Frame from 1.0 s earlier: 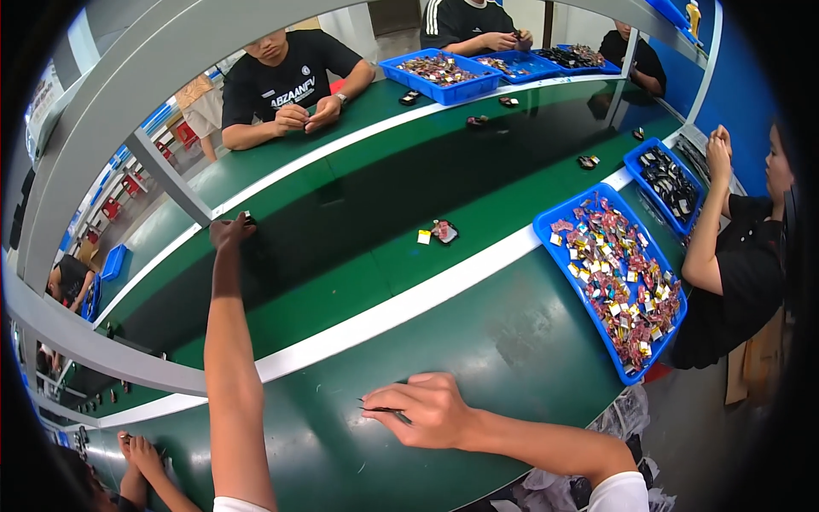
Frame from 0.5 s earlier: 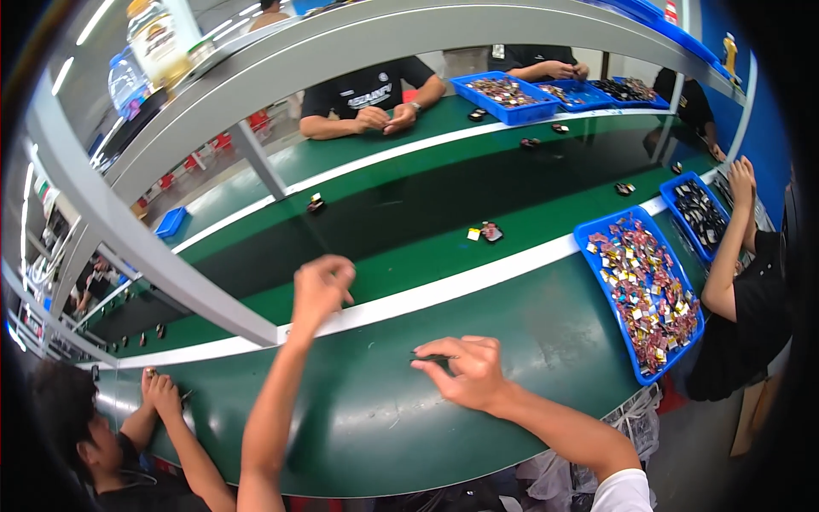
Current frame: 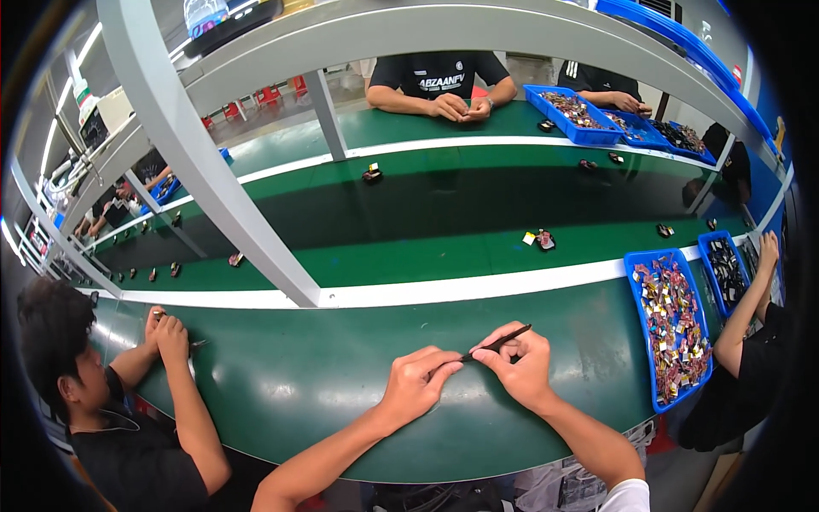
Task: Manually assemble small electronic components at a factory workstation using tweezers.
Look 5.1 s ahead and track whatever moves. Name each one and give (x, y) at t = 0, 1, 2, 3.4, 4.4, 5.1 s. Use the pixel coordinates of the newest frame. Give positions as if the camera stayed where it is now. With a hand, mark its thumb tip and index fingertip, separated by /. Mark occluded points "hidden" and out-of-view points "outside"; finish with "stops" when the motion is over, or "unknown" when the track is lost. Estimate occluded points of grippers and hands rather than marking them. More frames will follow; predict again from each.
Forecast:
black tweezers: (496, 343) (499, 338) (498, 340) (505, 336) (500, 325) (495, 334)
right hand: (478, 350)/(486, 344) (487, 346)/(496, 331) (480, 350)/(487, 339) (492, 341)/(500, 334) (483, 333)/(492, 326) (477, 344)/(487, 336)

